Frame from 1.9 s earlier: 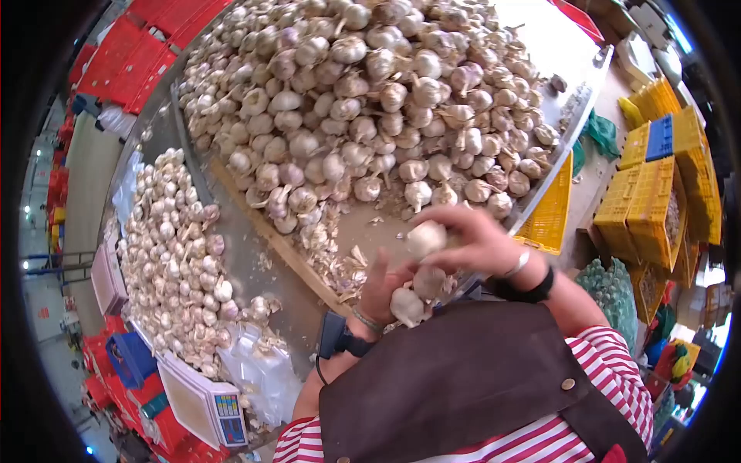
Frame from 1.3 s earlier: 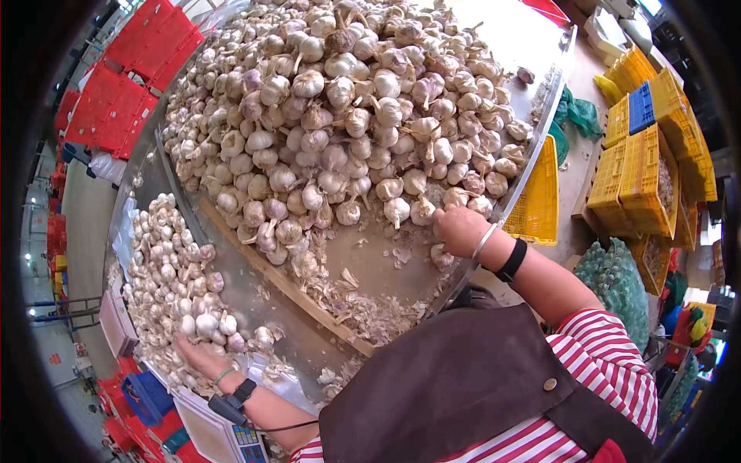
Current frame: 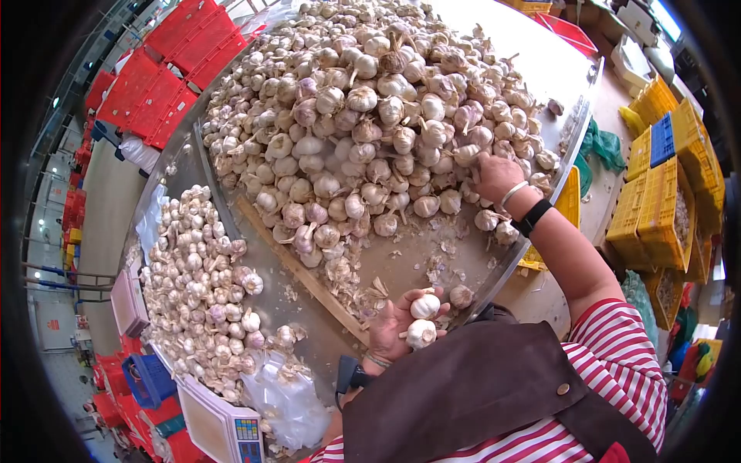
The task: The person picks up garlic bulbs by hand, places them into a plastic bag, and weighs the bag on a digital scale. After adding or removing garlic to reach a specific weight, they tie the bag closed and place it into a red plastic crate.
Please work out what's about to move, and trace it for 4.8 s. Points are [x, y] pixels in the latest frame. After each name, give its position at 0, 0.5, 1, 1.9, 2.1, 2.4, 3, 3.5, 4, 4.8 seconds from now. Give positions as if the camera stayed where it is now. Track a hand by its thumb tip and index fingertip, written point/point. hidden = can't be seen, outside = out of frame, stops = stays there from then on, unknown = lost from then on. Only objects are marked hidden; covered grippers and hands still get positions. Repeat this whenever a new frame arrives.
white garlic bulb: [425, 307] [363, 304] [313, 299] hidden hidden hidden hidden hidden hidden hidden
white garlic bulb with stem: [421, 333] [435, 330] [344, 346] [303, 343] stops
pinkish garlic bulb: hidden [422, 298] [287, 308] hidden hidden hidden hidden hidden hidden hidden
papery garlic bulb: hidden hidden hidden [421, 248] [406, 233] hidden hidden hidden hidden hidden
beige garlic bulb: hidden hidden hidden [322, 237] [325, 237] [335, 255] [359, 297] [382, 334] [190, 316] hidden
white garlic bulb: hidden hidden hidden hidden hidden hidden hidden hidden [391, 254] [338, 282]
left hand: [388, 302]/[423, 286] [393, 277]/[437, 273] [281, 310]/[287, 292] [325, 261]/[305, 244] [336, 244]/[316, 230] [343, 252]/[333, 237] [380, 285]/[377, 275] [350, 300]/[378, 282] [187, 331]/[190, 319] [346, 285]/[335, 271]
right hand: [482, 177]/[485, 166] [432, 307]/[421, 274] [482, 188]/[477, 171] [440, 262]/[405, 234] [405, 242]/[388, 225] [373, 218]/[359, 194] [395, 249]/[374, 224] [394, 347]/[349, 314] [413, 251]/[400, 221] [392, 252]/[376, 235]

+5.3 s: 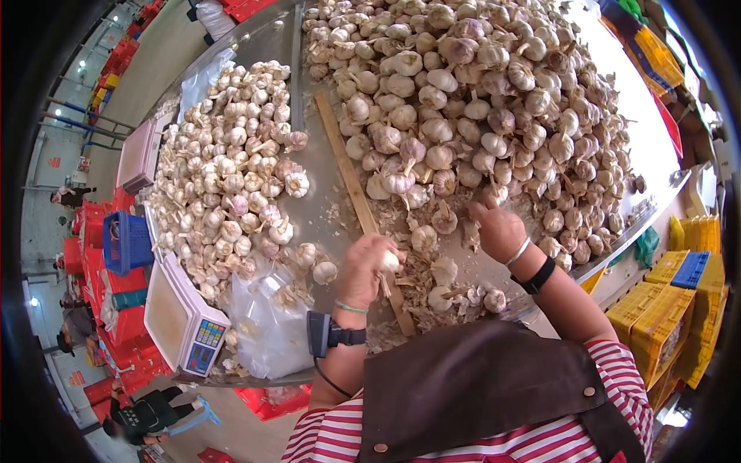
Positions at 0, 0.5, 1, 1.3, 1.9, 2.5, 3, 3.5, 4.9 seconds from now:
white garlic bulb: [387, 262] [398, 294] [407, 322] [387, 307] hidden hidden hidden hidden hidden
beige garlic bulb: [424, 238] [427, 248] [429, 321] [413, 298] hidden hidden hidden hidden hidden
white garlic bulb with stem: hidden hidden hidden hidden hidden [403, 268] [396, 307] [374, 306] hidden
small pinkish garlic bulb: [494, 301] [494, 301] [494, 301] [494, 301] [494, 301] [494, 301] [455, 285] [411, 266] hidden
left hand: [388, 243]/[394, 240] [426, 253]/[423, 235] [388, 280]/[440, 283] [352, 265]/[408, 256] [398, 257]/[395, 253] [400, 268]/[406, 257] [398, 293]/[404, 280] [348, 278]/[377, 264] [256, 169]/[228, 157]
right hand: [483, 229]/[471, 210] [465, 226]/[467, 216] [436, 242]/[429, 217] [414, 289]/[400, 244] [444, 280]/[433, 267] [507, 266]/[505, 262] [487, 303]/[491, 294] [434, 310]/[430, 276] [512, 287]/[513, 286]

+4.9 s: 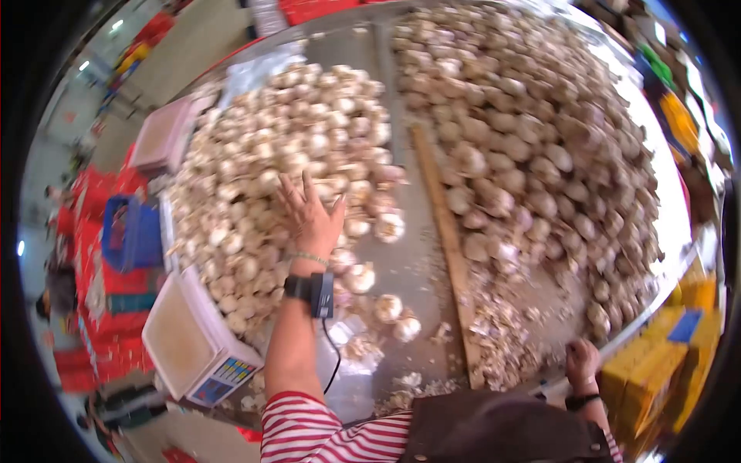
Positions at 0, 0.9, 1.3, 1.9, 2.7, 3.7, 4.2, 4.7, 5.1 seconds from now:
white garlic bulb: hidden hidden [532, 338] [521, 360] [500, 396] [509, 392] hidden hidden hidden
white garlic bulb: hidden [555, 318] [547, 345] [539, 359] [524, 383] [533, 386] hidden hidden hidden
beige garlic bulb: hidden hidden hidden hidden hidden [561, 304] [561, 304] [550, 324] [541, 339]
left hand: [342, 197]/[306, 174] [560, 326]/[569, 286] [535, 351]/[536, 327] [545, 359]/[550, 342] [524, 362]/[536, 368] [514, 341]/[552, 343] [309, 226]/[307, 215] [560, 312]/[568, 298] [533, 367]/[535, 355]
right hand: [571, 348]/[572, 347] [577, 352]/[580, 351] [577, 352]/[579, 350] [566, 327]/[570, 319] [571, 348]/[570, 334] [542, 383]/[553, 348] [602, 325]/[608, 306] [586, 297]/[594, 286] [640, 307]/[626, 289]

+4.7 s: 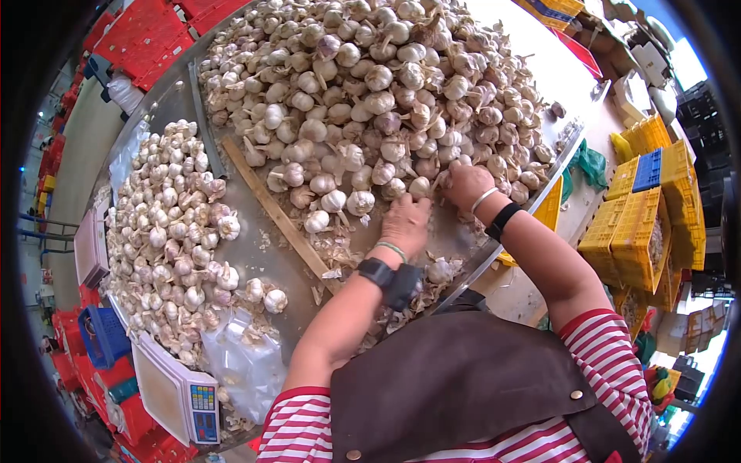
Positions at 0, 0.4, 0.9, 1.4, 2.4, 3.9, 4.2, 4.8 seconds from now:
beige garlic bulb: [406, 236] [400, 256] [390, 285] [248, 251] hidden hidden hidden hidden
pinkish garlic bulb: [407, 286] [408, 286] [404, 258] [239, 226] hidden hidden hidden hidden
pale garlic bulb: hidden [467, 206] [451, 214] [243, 183] hidden hidden hidden hidden
left hand: [424, 219]/[424, 201] [411, 288]/[408, 274] [412, 249]/[418, 245] [222, 235]/[248, 224] [335, 201]/[334, 192] [316, 215]/[307, 195] [314, 219]/[307, 200] [368, 228]/[353, 209]
right hand: [448, 190]/[456, 174] [498, 165]/[472, 156] [465, 217]/[463, 204] [287, 201]/[278, 167] [417, 186]/[416, 175] [304, 300]/[303, 278] [313, 305]/[311, 301] [308, 289]/[317, 284]

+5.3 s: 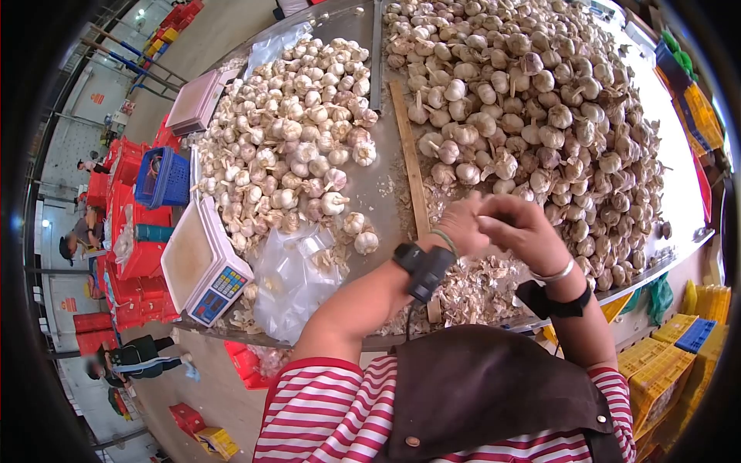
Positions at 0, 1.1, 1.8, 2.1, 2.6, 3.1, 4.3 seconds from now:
white garlic bulb: hidden hidden [479, 183] [495, 170] [483, 231] [432, 221] hidden
white garlic bulb: hidden hidden hidden [486, 248] [489, 209] [447, 195] hidden
left hand: [493, 229]/[489, 207] [474, 187]/[482, 163] [475, 178]/[472, 171] [502, 173]/[497, 151] [498, 206]/[497, 205] [413, 158]/[451, 173] [528, 221]/[526, 197]
right hand: [481, 224]/[480, 226] [503, 182]/[502, 155] [557, 247]/[561, 231] [580, 214]/[589, 201] [556, 246]/[561, 236] [610, 221]/[618, 215] [647, 287]/[645, 281]

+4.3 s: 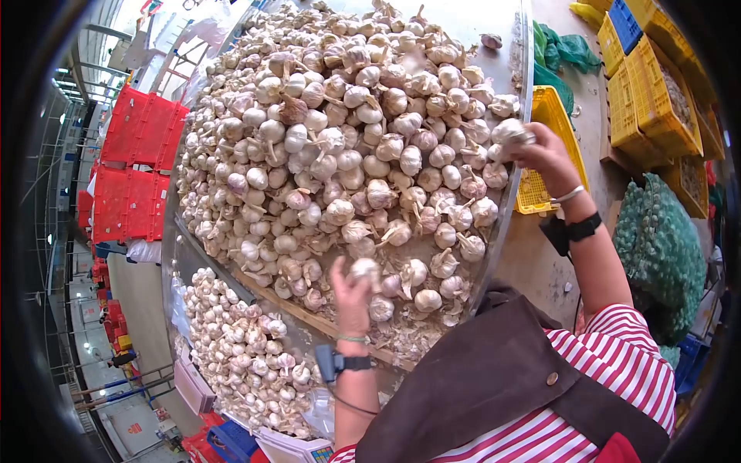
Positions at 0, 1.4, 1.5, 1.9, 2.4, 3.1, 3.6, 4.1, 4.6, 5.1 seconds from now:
white garlic bulb: [365, 273] [412, 325] [422, 330] [298, 355] hidden hidden hidden hidden hidden hidden
papery garlic bulb: [509, 134] [504, 105] [504, 105] [504, 105] [504, 105] [504, 105] [504, 105] hidden hidden hidden
pinkish garlic bulb: hidden [424, 253] [404, 300] [274, 350] hidden hidden hidden hidden hidden hidden
white garlic bulb: hidden hidden hidden [380, 308] [382, 303] [395, 311] [404, 314] [413, 317] [407, 343] hidden
beige garlic bulb: hidden hidden hidden [427, 302] [427, 302] [427, 302] [426, 302] [425, 293] [420, 323] hidden
left hand: [362, 276]/[346, 257] [382, 298]/[418, 277] [373, 298]/[413, 278] [257, 354]/[271, 333] [386, 301]/[377, 286] [369, 303]/[383, 300] [434, 305]/[425, 291] [414, 296]/[414, 281] [400, 314]/[412, 308] [371, 330]/[399, 315]
right hand: [521, 141]/[516, 133] [429, 268]/[426, 242] [416, 312]/[400, 280] [460, 185]/[451, 175] [437, 176]/[430, 172] [447, 166]/[443, 159] [531, 140]/[521, 138] [505, 163]/[496, 149] [474, 241]/[456, 229] [399, 350]/[382, 322]

